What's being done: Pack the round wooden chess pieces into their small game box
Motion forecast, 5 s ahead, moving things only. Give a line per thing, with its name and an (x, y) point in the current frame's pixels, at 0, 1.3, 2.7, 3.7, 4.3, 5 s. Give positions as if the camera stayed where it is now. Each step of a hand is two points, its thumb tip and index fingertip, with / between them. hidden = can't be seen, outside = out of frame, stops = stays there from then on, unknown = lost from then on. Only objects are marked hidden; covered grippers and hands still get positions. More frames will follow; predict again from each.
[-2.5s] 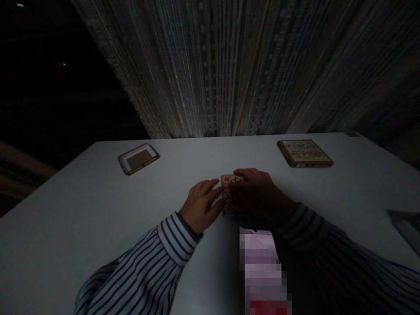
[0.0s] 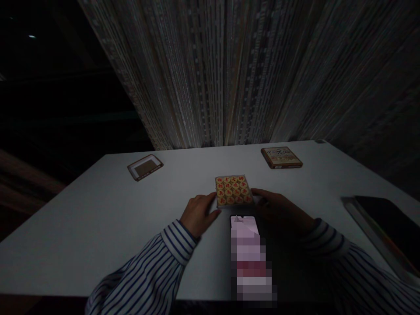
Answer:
printed chess box lid: (146, 167) (146, 167) (146, 167) (146, 167) (143, 162) (167, 145)
left hand: (218, 211)/(217, 194) (215, 201)/(214, 187) (135, 189)/(135, 184) (134, 175)/(141, 175) (130, 171)/(131, 168) (152, 158)/(149, 154)
right hand: (254, 206)/(246, 193) (246, 198)/(240, 183) (184, 166)/(184, 170) (161, 163)/(165, 166) (160, 159)/(161, 163) (187, 147)/(186, 149)

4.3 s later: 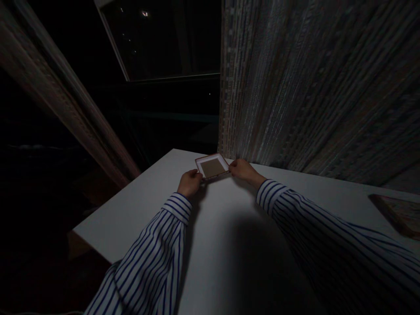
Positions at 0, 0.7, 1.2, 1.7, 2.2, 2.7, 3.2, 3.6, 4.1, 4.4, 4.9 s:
printed chess box lid: (213, 167) (253, 160) (301, 171) (333, 187) (341, 201) (340, 204) (344, 212) (349, 206) (348, 221) (344, 223) (343, 223)
left hand: (202, 174)/(200, 170) (237, 172)/(229, 165) (282, 185)/(276, 176) (308, 199)/(299, 186) (311, 214)/(303, 200) (306, 214)/(299, 201) (307, 213)/(299, 200) (312, 207)/(299, 195) (302, 202)/(307, 206) (300, 205)/(307, 210) (299, 210)/(307, 213)
right hand: (231, 169)/(229, 173) (277, 168)/(270, 168) (332, 186)/(319, 182) (369, 210)/(354, 202) (379, 233)/(364, 221) (386, 242)/(371, 227) (385, 250)/(364, 228) (395, 247)/(380, 226) (399, 250)/(383, 229) (398, 253)/(380, 232) (396, 250)/(381, 229)

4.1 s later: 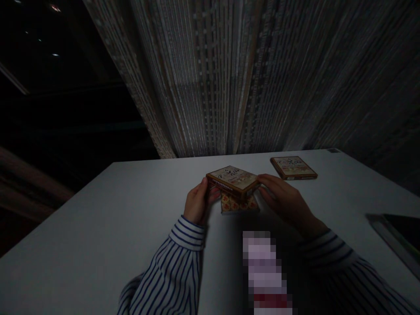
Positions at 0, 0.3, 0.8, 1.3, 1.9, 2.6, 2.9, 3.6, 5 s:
printed chess box lid: (234, 181) (233, 183) (234, 184) (230, 179) (233, 177) (233, 177) (232, 178) (236, 183) (239, 174)
left hand: (207, 178)/(215, 179) (209, 180)/(216, 183) (210, 184)/(216, 185) (209, 186)/(211, 183) (215, 187)/(212, 183) (222, 190)/(211, 181) (222, 190)/(209, 180) (222, 194)/(210, 178) (232, 200)/(224, 190)
right hand: (262, 190)/(254, 179) (263, 191)/(254, 182) (262, 190)/(255, 179) (259, 188)/(257, 179) (250, 194)/(248, 179) (246, 196)/(252, 179) (244, 198)/(252, 179) (264, 184)/(263, 174) (263, 184)/(263, 177)

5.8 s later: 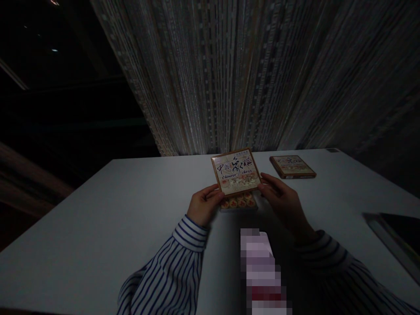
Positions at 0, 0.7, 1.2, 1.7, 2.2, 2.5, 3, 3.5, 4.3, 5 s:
printed chess box lid: (236, 172) (235, 175) (238, 178) (237, 179) (238, 183) (238, 186) (237, 188) stops
left hand: (227, 194)/(221, 186) (220, 196)/(216, 180) (223, 201)/(219, 184) (223, 199)/(221, 185) (224, 202)/(222, 187) (224, 203)/(223, 187) (223, 203)/(223, 188) stops
right hand: (259, 185)/(258, 175) (256, 196)/(253, 176) (258, 201)/(253, 180) (257, 201)/(252, 182) (256, 201)/(251, 184) (256, 199)/(251, 184) (255, 201)/(250, 187) (255, 201)/(249, 187) (254, 201)/(248, 188) (254, 203)/(247, 190)

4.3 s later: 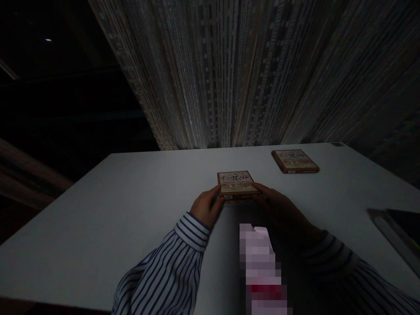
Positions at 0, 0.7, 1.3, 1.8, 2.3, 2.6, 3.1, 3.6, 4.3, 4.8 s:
left hand: (223, 199)/(221, 185) (222, 200)/(222, 187) (221, 202)/(222, 189) (221, 202)/(222, 189) (221, 204)/(222, 191) (221, 205)/(223, 192) (221, 206)/(223, 192) (225, 204)/(227, 193) (224, 205)/(227, 197) (225, 205)/(227, 198)
right hand: (255, 196)/(250, 183) (255, 198)/(248, 185) (254, 199)/(247, 186) (255, 201)/(247, 188) (255, 202)/(247, 189) (256, 203)/(247, 190) (255, 203)/(247, 191) (256, 201)/(247, 193) (256, 201)/(249, 196) (256, 201)/(249, 196)

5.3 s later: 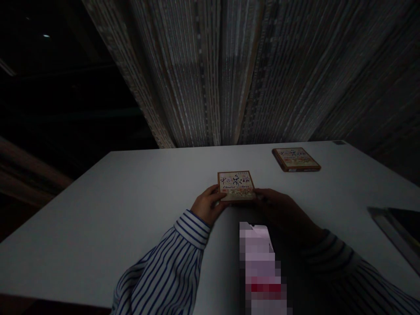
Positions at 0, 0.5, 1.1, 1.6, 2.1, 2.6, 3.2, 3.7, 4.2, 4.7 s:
left hand: (226, 204)/(227, 194) (224, 204)/(227, 195) (225, 203)/(225, 194) (225, 197)/(224, 187) (232, 186)/(229, 175) (230, 186)/(229, 175) (231, 187)/(227, 177) (223, 185)/(222, 181) (219, 183)/(218, 179) (216, 181)/(216, 178)
right hand: (256, 198)/(250, 193) (256, 199)/(249, 193) (255, 200)/(250, 194) (254, 197)/(248, 190) (254, 197)/(248, 190) (241, 186)/(234, 177) (250, 184)/(246, 179) (248, 187)/(248, 184) stops

